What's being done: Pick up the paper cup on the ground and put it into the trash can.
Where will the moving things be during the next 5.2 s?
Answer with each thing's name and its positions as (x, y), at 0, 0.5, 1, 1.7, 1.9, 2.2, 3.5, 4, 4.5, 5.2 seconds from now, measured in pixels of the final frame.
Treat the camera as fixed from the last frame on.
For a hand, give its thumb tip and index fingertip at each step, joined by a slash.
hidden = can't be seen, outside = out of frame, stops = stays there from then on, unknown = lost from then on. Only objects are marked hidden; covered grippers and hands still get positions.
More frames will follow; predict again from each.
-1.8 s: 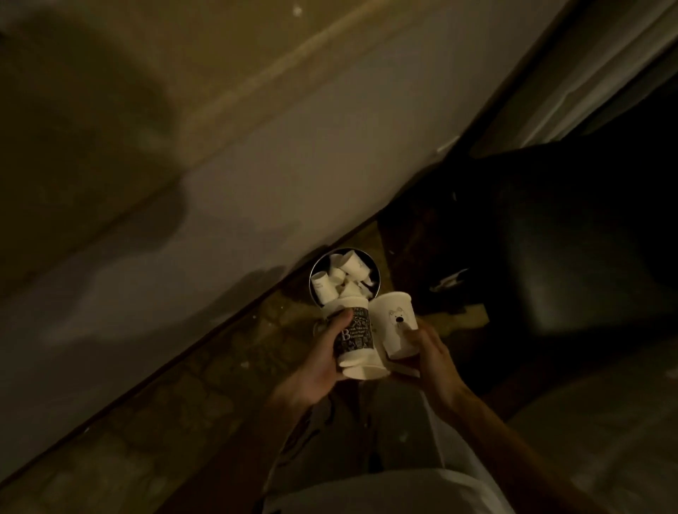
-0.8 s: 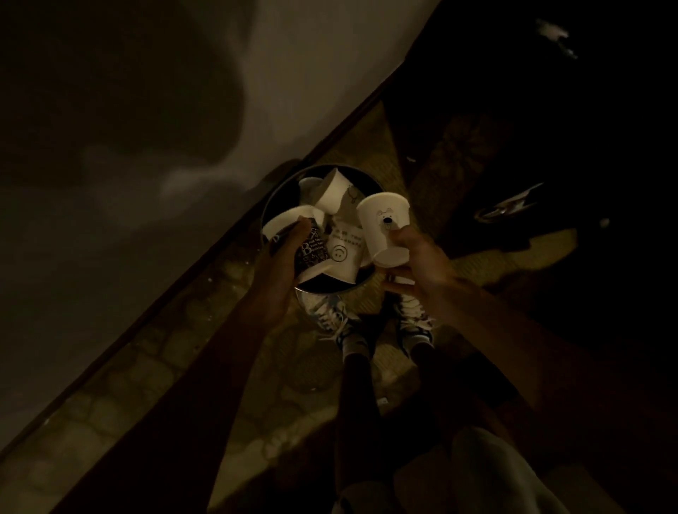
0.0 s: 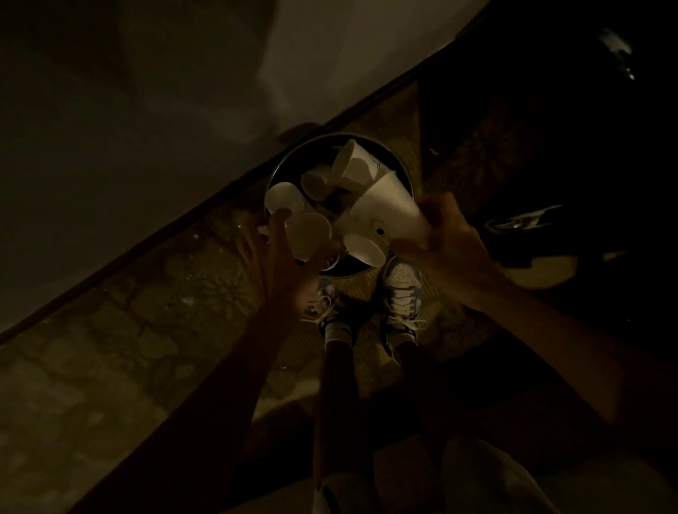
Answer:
white paper cup with bear face: (388, 212) (334, 186) (333, 204) hidden hidden hidden hidden hidden hidden hidden
left hand: (338, 242)/(288, 215) (315, 191)/(304, 196) (299, 203)/(283, 213) unknown
right hand: (389, 243)/(412, 203) (347, 209)/(352, 181) (367, 218)/(368, 209) unknown

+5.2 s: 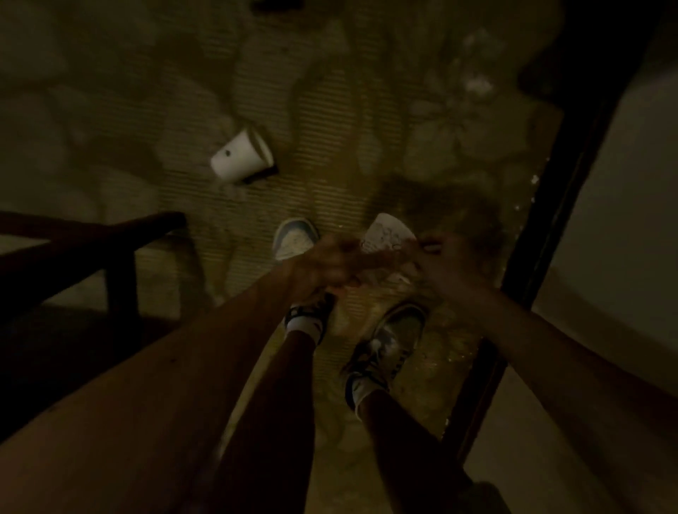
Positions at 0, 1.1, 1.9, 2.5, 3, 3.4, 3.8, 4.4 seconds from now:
doodle-printed paper cup: (387, 241) (289, 79) outside hidden hidden hidden hidden hidden
white paper cup with bear face: (242, 156) (253, 156) outside hidden hidden hidden hidden hidden
left hand: (398, 255)/(373, 259) (262, 171)/(239, 137) outside unknown
right hand: (400, 238)/(409, 239) (266, 78)/(273, 71) outside unknown

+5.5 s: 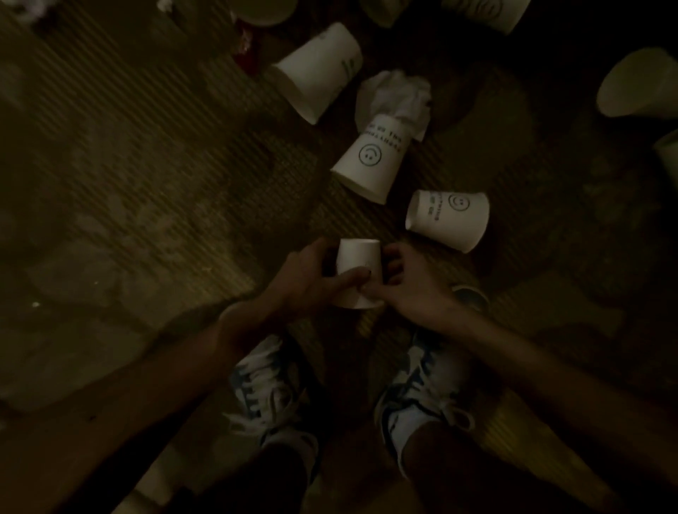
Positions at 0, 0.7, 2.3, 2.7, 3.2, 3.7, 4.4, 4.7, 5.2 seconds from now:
white paper cup with bear face: (358, 272) (395, 184) (329, 172) (319, 170) (311, 176) outside hidden hidden hidden
white smiley paper cup: (448, 218) (446, 225) (360, 215) hidden hidden hidden hidden hidden hidden
white smiley paper cup: (373, 159) (373, 159) (384, 148) (376, 160) (367, 158) outside hidden hidden hidden
left hand: (365, 269)/(345, 244) (434, 160)/(425, 152) (339, 184)/(365, 137) (349, 164)/(334, 120) (346, 167)/(325, 122) unknown
right hand: (356, 283)/(373, 255) (435, 200)/(424, 165) (399, 90)/(385, 119) (368, 155)/(414, 139) (362, 159)/(404, 123) outside unknown

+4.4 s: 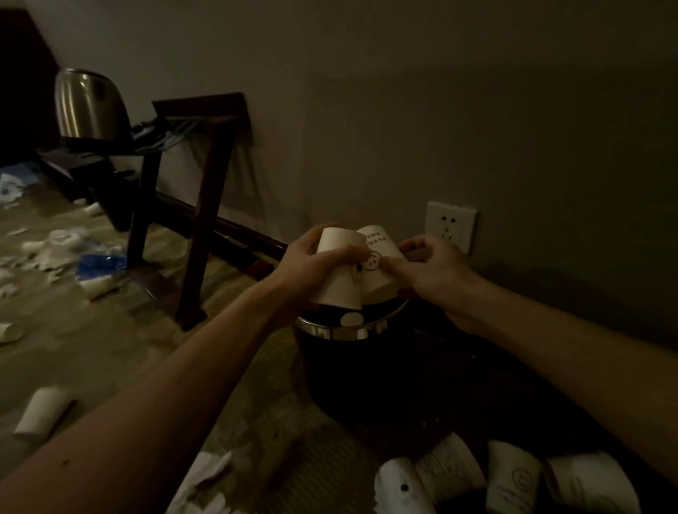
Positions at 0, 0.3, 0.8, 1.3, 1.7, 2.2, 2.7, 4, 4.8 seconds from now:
white smiley paper cup: (377, 258) (367, 282) hidden hidden hidden hidden hidden hidden hidden
white paper cup with bear face: (403, 489) (403, 489) (403, 489) (403, 489) (403, 489) (403, 489) (403, 489) (457, 505) (404, 466)
left hand: (373, 249)/(353, 228) (364, 274)/(336, 246) (359, 309)/(349, 297) outside outside outside outside (416, 505)/(389, 463) (374, 452)/(380, 447)
right hand: (378, 256)/(394, 247) (370, 274)/(373, 274) (409, 335)/(406, 331) outside outside outside outside (456, 510)/(461, 468) (414, 483)/(427, 458)

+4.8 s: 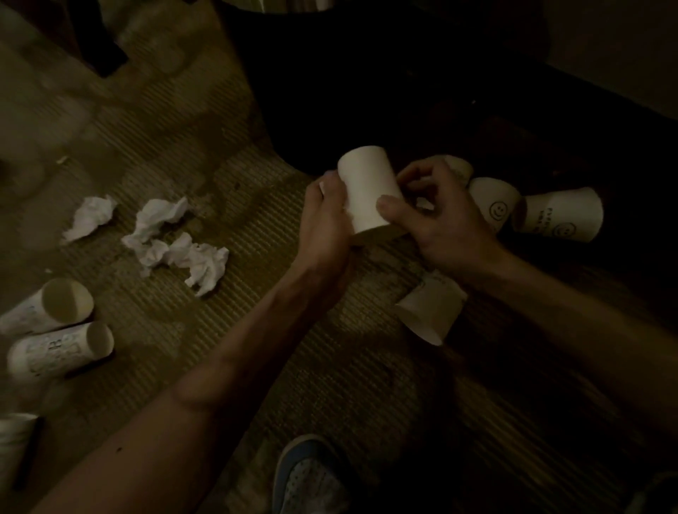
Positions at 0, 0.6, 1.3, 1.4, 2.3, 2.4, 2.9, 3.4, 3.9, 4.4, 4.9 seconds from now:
white smiley paper cup: (431, 307) (431, 307) (431, 307) (431, 307) (431, 307) (431, 307) (431, 307) (431, 307) (431, 307) (426, 306) (402, 252)
white paper cup with bear face: (370, 194) outside hidden hidden hidden hidden hidden hidden hidden hidden hidden
white smiley paper cup: outside outside outside outside outside outside (653, 283) (444, 298) (306, 314) (296, 317) (271, 303)
white smiley paper cup: outside outside outside outside outside outside outside (517, 268) (382, 269) (355, 271) (312, 245)
left hand: (336, 177)/(345, 179) outside (635, 36)/(585, 64) outside outside outside outside (538, 294)/(482, 238) (349, 244)/(372, 241) (336, 248)/(345, 263) (282, 230)/(299, 245)
right hand: (378, 198)/(397, 175) outside (571, 173)/(602, 154) (661, 238)/outside outside outside outside (554, 241)/(515, 231) (359, 250)/(363, 226) (419, 268)/(403, 261) (369, 260)/(399, 211)

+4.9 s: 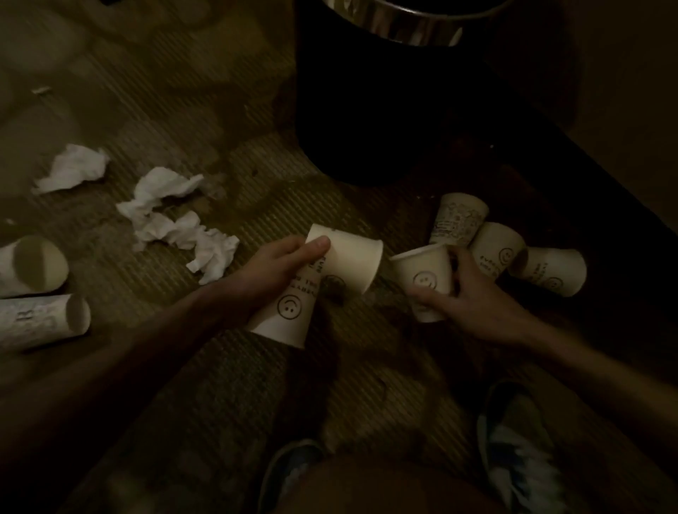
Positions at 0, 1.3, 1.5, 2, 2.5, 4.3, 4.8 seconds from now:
doodle-printed paper cup: (459, 219) (459, 219) (459, 219) (459, 219) (459, 219) hidden (493, 254)
white smiley paper cup: (495, 250) (495, 250) (495, 250) (495, 250) (495, 250) (443, 325) (497, 296)
white smiley paper cup: (550, 270) (550, 270) (550, 270) (550, 270) (550, 270) (550, 270) (529, 272)
white smiley paper cup: (286, 306) outside outside hidden hidden hidden hidden
white smiley paper cup: (345, 259) outside hidden hidden hidden hidden hidden
left hand: (327, 242)/(327, 254) outside outside outside (475, 212)/(463, 192) unknown
right hand: (409, 289)/(428, 241) outside outside outside (501, 227)/(499, 212) (452, 296)/(440, 291) (514, 290)/(529, 252)

